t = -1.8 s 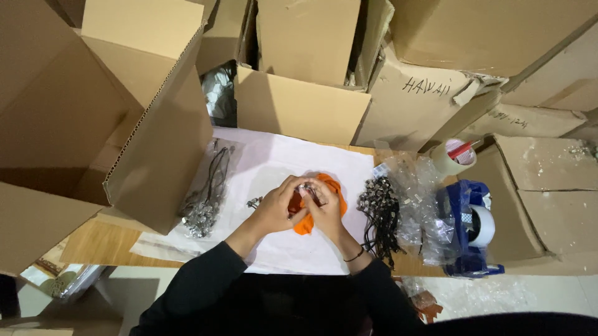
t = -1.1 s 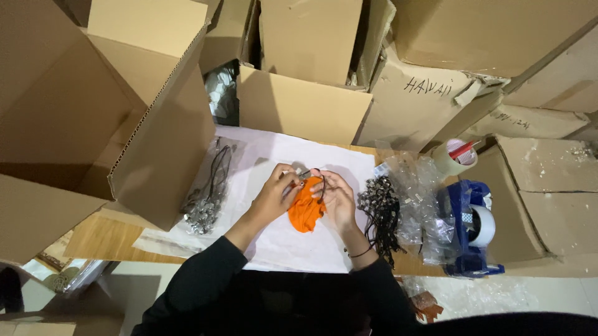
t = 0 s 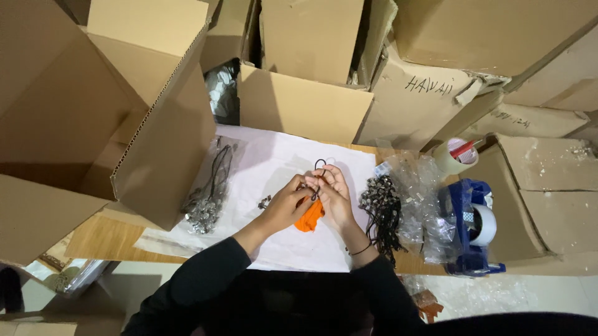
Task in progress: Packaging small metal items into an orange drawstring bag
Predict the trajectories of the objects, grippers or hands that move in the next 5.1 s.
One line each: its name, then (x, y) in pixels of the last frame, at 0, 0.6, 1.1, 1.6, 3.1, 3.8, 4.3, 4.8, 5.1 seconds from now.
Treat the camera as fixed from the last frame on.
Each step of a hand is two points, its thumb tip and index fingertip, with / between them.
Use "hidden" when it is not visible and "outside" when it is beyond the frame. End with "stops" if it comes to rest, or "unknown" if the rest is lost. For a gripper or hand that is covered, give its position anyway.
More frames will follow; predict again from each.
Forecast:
left hand: (314, 200)/(312, 199) (314, 201)/(309, 200) (310, 194)/(305, 195) (311, 190)/(307, 189) (302, 184)/(308, 184) stops
right hand: (320, 181)/(324, 167) (318, 183)/(323, 168) (314, 189)/(326, 164) (315, 184)/(323, 167) (307, 186)/(306, 180) stops

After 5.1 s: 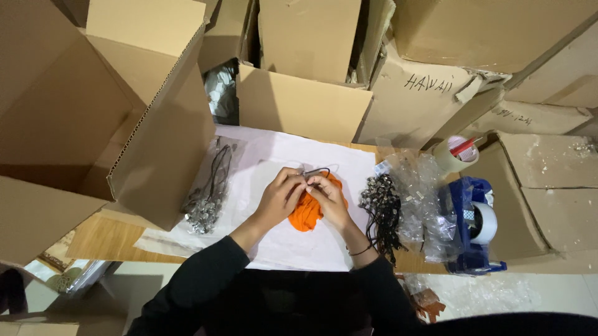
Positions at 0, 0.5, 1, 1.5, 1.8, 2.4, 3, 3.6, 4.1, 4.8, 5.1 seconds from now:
black cord necklace with silver charms: (306, 175) (304, 174) (304, 174) (304, 176) (304, 173) (301, 177) (319, 193) (326, 200) (344, 247) (353, 243) (349, 241)
left hand: (304, 184)/(305, 184) (303, 183)/(302, 183) (302, 182)/(303, 181) (301, 181)/(304, 183) (304, 184)/(308, 183) (297, 178)/(302, 173) (306, 194)/(302, 177) (316, 207)/(310, 203) (339, 248)/(338, 240) (355, 264)/(366, 223) (433, 244)/(434, 224)
right hand: (308, 188)/(307, 183) (309, 187)/(307, 181) (311, 185)/(307, 181) (312, 183)/(311, 179) (312, 183)/(311, 178) (320, 177)/(319, 172) (374, 169)/(372, 166) (393, 178)/(391, 172) (338, 247)/(332, 248) (351, 232)/(346, 245) (341, 235)/(340, 247)

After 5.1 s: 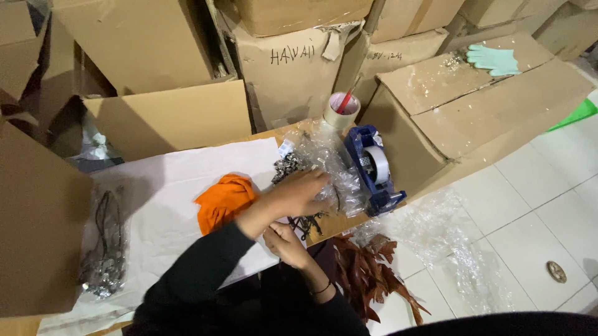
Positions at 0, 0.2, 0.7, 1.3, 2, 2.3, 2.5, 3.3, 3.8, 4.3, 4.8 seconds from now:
black cord necklace with silver charms: (271, 230) (268, 229) (262, 226) (261, 229) (240, 226) (241, 223) (241, 221) (240, 222) (242, 223) (230, 227) (227, 231)
narrow clear plastic bag: hidden hidden (307, 145) (177, 177) (162, 191) (164, 190) (162, 200) (169, 202) (193, 216) (212, 210) (212, 221)
left hand: (330, 203)/(329, 183) (351, 191)/(341, 172) (309, 158)/(310, 145) (185, 197)/(188, 193) (208, 233)/(210, 224) (202, 241)/(212, 235) (205, 239)/(207, 237) (198, 246)/(192, 249) (219, 258)/(219, 249) (204, 262)/(200, 268) (197, 264)/(195, 275)
right hand: (262, 228)/(264, 240) (269, 237)/(264, 237) (264, 227)/(259, 235) (265, 230)/(255, 231) (243, 232)/(233, 228) (248, 229)/(245, 234) (250, 227)/(236, 225) (248, 228)/(248, 234) (248, 222)/(247, 232) (221, 228)/(220, 231) (217, 234)/(216, 227)

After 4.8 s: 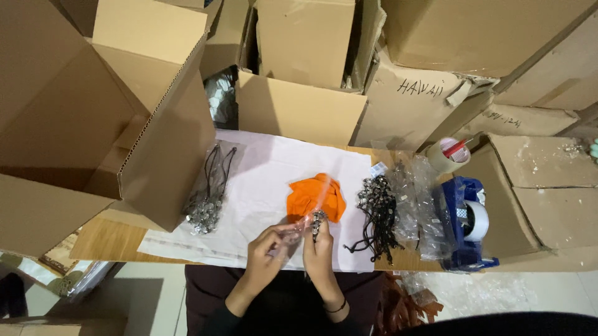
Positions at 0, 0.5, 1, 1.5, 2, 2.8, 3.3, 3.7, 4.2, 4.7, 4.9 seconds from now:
black cord necklace with silver charms: (317, 224) (310, 227) (306, 228) (310, 227) (316, 225) (379, 234) (374, 231) (378, 233) (390, 229) (383, 229) (384, 229)
narrow clear plastic bag: (310, 210) (308, 208) (293, 199) (300, 204) (309, 240) (272, 230) (271, 230) (274, 232) stops
left hand: (287, 242)/(283, 251) (286, 234)/(283, 230) (286, 238)/(289, 236) (281, 242)/(287, 223) (304, 238)/(309, 224) (330, 238)/(330, 213) (333, 238)/(329, 214) (336, 238)/(331, 212) stops
right hand: (309, 223)/(308, 217) (305, 230)/(304, 217) (294, 224)/(299, 225) (298, 222)/(301, 216) (305, 224)/(305, 218) (400, 225)/(394, 239) (387, 221)/(386, 230) (390, 218)/(384, 224) (397, 219)/(396, 226) (395, 222)/(389, 227) (394, 222)/(388, 231)

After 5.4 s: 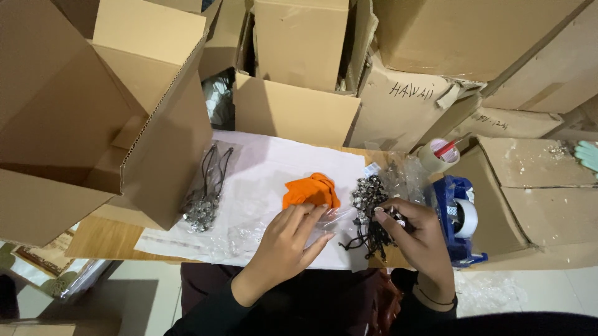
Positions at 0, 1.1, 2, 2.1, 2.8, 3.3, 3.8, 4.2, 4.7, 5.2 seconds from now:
black cord necklace with silver charms: (376, 217) (352, 213) (337, 181) (343, 182) (327, 184) (336, 177) (331, 180) (326, 184) (318, 178) (324, 177)
narrow clear plastic bag: (271, 228) (318, 217) (318, 192) (316, 197) (300, 209) (313, 199) (314, 198) (316, 194) (309, 187) (316, 188)
left hand: (332, 236)/(325, 207) (331, 215)/(328, 197) (333, 204)/(317, 172) (335, 213)/(324, 182) (322, 203)/(326, 191) (334, 204)/(335, 188) (332, 200)/(331, 185) (333, 197)/(329, 183) (327, 190)/(323, 176) (331, 190)/(327, 176)
right hand: (377, 213)/(375, 218) (358, 209)/(355, 207) (347, 169)/(339, 167) (355, 172)/(347, 168) (350, 176)/(330, 146) (353, 166)/(356, 167) (341, 171)/(337, 172) (336, 177)/(334, 177) (332, 183)/(322, 172) (340, 171)/(340, 173)

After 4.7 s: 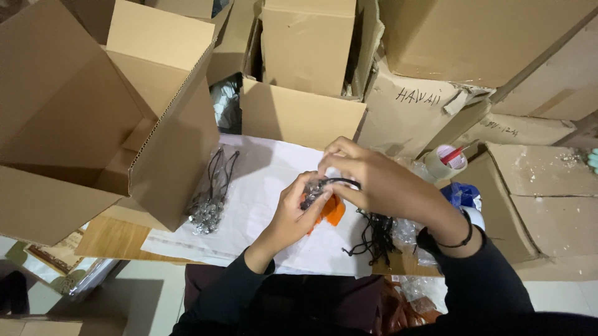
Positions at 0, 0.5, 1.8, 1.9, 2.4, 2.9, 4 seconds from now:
black cord necklace with silver charms: (320, 186) (326, 185) (333, 170) (324, 182) (318, 191) (318, 194) (312, 199)
left hand: (329, 197)/(325, 183) (333, 198)/(329, 183) (328, 211)/(321, 185) (327, 207)/(321, 182) (325, 210)/(318, 186) (322, 200)/(320, 194) (315, 206)/(315, 200)
right hand: (333, 190)/(324, 179) (342, 179)/(341, 181) (346, 155)/(348, 153) (337, 163)/(347, 159) (347, 150)/(349, 150) (338, 154)/(341, 143) (319, 187)/(318, 173)

